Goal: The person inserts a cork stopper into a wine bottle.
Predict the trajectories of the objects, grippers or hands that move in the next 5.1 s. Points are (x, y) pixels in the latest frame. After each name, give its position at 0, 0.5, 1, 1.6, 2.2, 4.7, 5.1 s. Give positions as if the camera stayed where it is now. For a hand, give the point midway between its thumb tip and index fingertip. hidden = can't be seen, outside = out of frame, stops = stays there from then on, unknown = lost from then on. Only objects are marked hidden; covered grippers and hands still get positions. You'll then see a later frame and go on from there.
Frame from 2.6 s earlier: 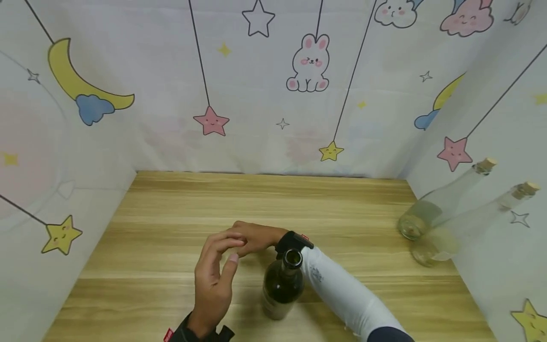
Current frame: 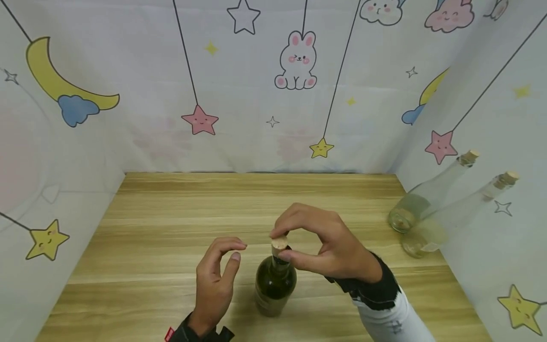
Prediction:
cork stopper: (279, 246) (283, 246) (284, 246) (287, 246) (287, 248) (286, 246) (347, 224)
dark green wine bottle: (275, 281) (275, 281) (275, 281) (275, 281) (275, 281) (274, 282) (321, 269)
right hand: (272, 241) (274, 244) (275, 243) (276, 244) (278, 244) (260, 260) (313, 235)

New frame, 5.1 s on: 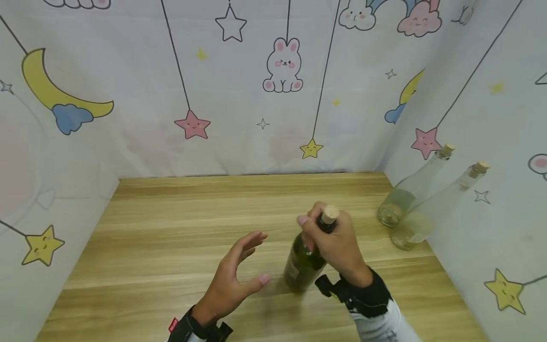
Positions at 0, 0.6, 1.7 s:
cork stopper: (331, 214) (472, 196) (507, 197)
dark green wine bottle: (307, 256) (415, 237) (445, 238)
left hand: (261, 250) (247, 242) (237, 235)
right hand: (300, 225) (430, 192) (469, 191)

